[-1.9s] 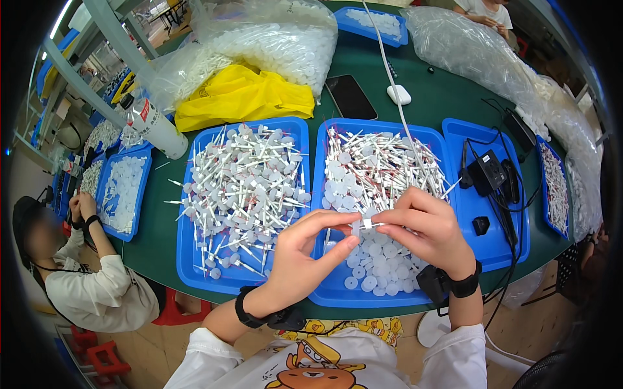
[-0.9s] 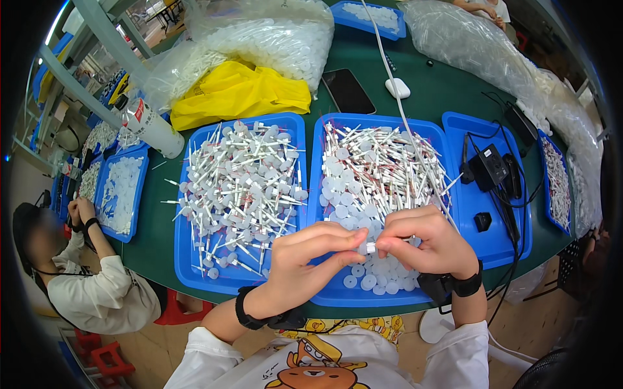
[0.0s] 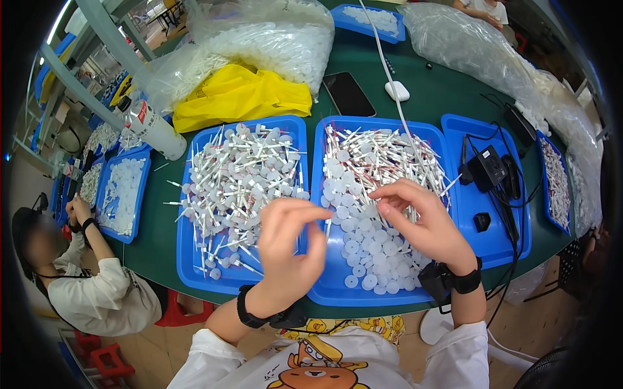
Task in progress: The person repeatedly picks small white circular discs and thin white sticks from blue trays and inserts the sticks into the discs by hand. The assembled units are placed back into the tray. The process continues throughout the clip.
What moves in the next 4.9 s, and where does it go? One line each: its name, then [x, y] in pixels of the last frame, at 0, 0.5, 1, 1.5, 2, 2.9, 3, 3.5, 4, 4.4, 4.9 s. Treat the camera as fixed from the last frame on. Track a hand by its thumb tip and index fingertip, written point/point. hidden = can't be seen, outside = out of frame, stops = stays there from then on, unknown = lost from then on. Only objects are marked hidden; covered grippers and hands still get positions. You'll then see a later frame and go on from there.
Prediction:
thin white stick with red wires: [329, 229] [329, 229] [330, 222] [338, 217] [340, 217] [351, 228] [353, 232] [364, 237] stops
left hand: [313, 234]/[319, 229] [325, 241]/[321, 235] [322, 235]/[315, 226] [331, 223]/[330, 215] [336, 224]/[338, 214] [347, 236]/[347, 225] [351, 240]/[350, 229] [357, 251]/[358, 239] stops
right hand: [383, 208]/[375, 197] [387, 218]/[386, 210] [386, 240]/[380, 226] [386, 222]/[373, 191] [383, 240]/[364, 171] [395, 199]/[384, 182] [400, 192]/[386, 178] [403, 189]/[388, 180] [400, 195]/[386, 187] [398, 198]/[387, 183] [396, 201]/[388, 181]

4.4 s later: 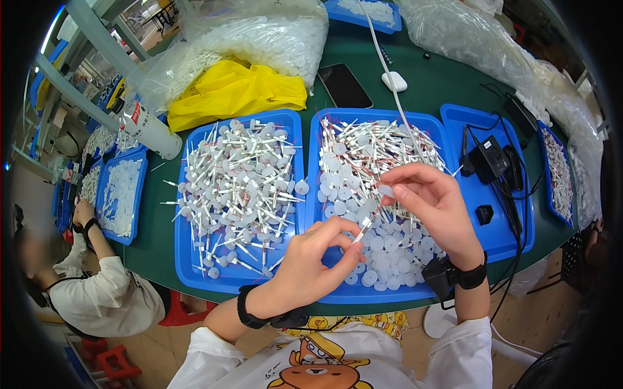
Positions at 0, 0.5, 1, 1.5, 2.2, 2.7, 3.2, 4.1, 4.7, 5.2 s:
thin white stick with red wires: [361, 232] [361, 232] [361, 230] [358, 228] [364, 239] [368, 247] [367, 248] hidden hidden hidden
white plastic disc: [386, 191] [384, 194] [373, 211] [371, 221] [379, 237] [379, 247] [377, 248] hidden hidden hidden
left hand: [355, 248]/[356, 234] [355, 246]/[355, 232] [356, 244]/[355, 233] [353, 237]/[357, 232] [357, 248]/[368, 247] [360, 256]/[371, 264] [363, 258]/[372, 266] [279, 203]/[278, 176] [348, 255]/[356, 246] [353, 253]/[354, 241]
right hand: [396, 192]/[384, 177] [394, 195]/[385, 174] [382, 218]/[374, 186] [380, 232]/[366, 206] [382, 255]/[374, 223] [382, 266]/[377, 236] [381, 268]/[377, 239] [385, 196]/[380, 166] [413, 189]/[415, 184] [410, 216]/[421, 214]

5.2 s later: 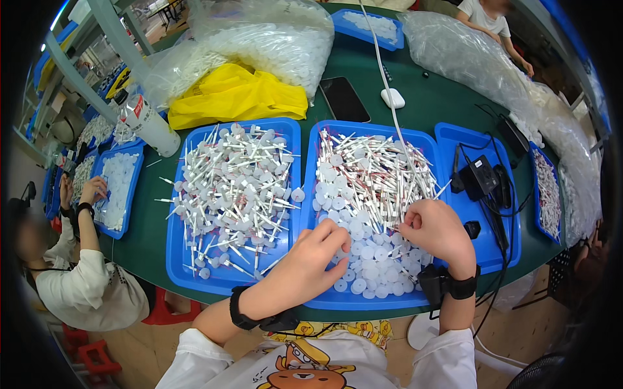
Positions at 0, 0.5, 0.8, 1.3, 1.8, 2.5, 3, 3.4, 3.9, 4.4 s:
left hand: [343, 261]/[346, 250] [346, 246]/[347, 226] [345, 247]/[347, 224] [352, 251]/[360, 261] [357, 261]/[359, 271] [360, 268]/[358, 275] [359, 269]/[360, 276] [361, 271]/[361, 277] [359, 268]/[359, 278] [357, 268]/[363, 271]
right hand: [400, 228]/[411, 227] [395, 229]/[394, 213] [397, 235]/[401, 221] [389, 244]/[386, 230] [387, 244]/[389, 228] [388, 240]/[397, 239] [385, 245]/[386, 244] [382, 248]/[384, 248] [392, 227]/[382, 236] [386, 233]/[376, 235]

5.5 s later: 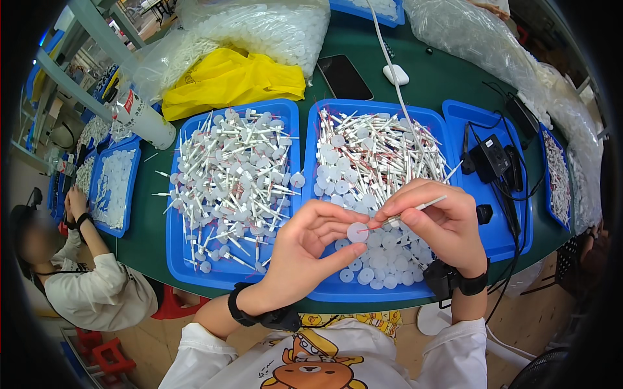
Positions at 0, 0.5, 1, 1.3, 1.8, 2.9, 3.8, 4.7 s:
white plastic disc: [357, 232] [361, 239] [362, 244] [361, 242] [360, 242] [355, 237] [361, 248] hidden
thin white stick with red wires: hidden [415, 220] [418, 216] [418, 215] [411, 228] [374, 237] [372, 247] hidden
left hand: [358, 252]/[351, 215] [361, 258]/[359, 223] [363, 265]/[358, 231] [361, 264]/[355, 230] [360, 262]/[358, 228] [356, 256]/[355, 224] [359, 263]/[360, 241] [350, 249]/[356, 231]

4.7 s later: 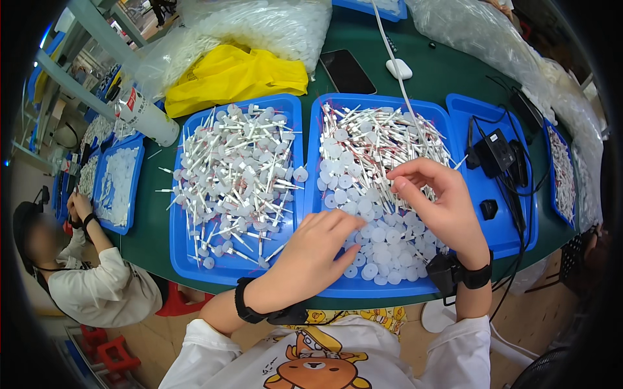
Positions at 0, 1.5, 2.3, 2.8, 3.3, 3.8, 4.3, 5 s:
thin white stick with red wires: hidden hidden [425, 186] [428, 196] [422, 207] [390, 225] [379, 234] [370, 225]
left hand: [354, 244]/[360, 225] [360, 243]/[365, 220] [356, 232]/[357, 201] [348, 239]/[367, 212] [349, 236]/[364, 208] [360, 249]/[366, 214] [364, 248]/[367, 218] [358, 237]/[360, 205]
right hand: [400, 183]/[392, 175] [424, 177]/[425, 162] [413, 195]/[415, 179] [416, 207]/[420, 187] [405, 221]/[410, 203] [390, 236]/[395, 219] [383, 236]/[392, 231] [382, 223]/[379, 230]

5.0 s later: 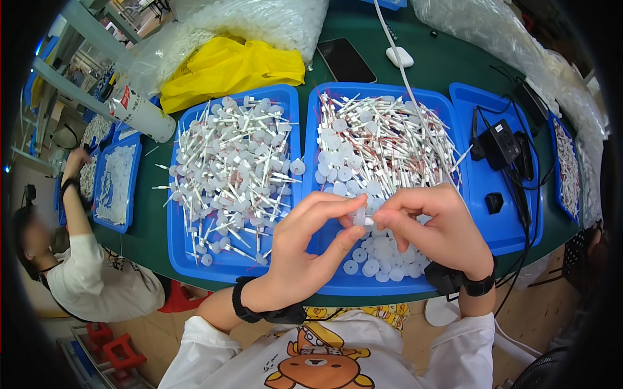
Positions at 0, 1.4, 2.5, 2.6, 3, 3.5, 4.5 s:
white plastic disc: hidden hidden [336, 200] [336, 202] [335, 203] [348, 209] [353, 212]
thin white stick with red wires: hidden hidden [388, 207] [389, 205] [399, 209] [402, 194] [393, 206]
left hand: [358, 233]/[360, 199] [354, 247]/[367, 228] [318, 202]/[332, 183] [319, 202]/[333, 183] [322, 201]/[334, 185] [343, 214]/[350, 193] [353, 236]/[347, 195]
right hand: [383, 219]/[380, 225] [417, 189]/[425, 187] [398, 215]/[391, 206] [399, 214]/[392, 206] [400, 217]/[393, 206] [409, 201]/[402, 188] [404, 205]/[405, 198]

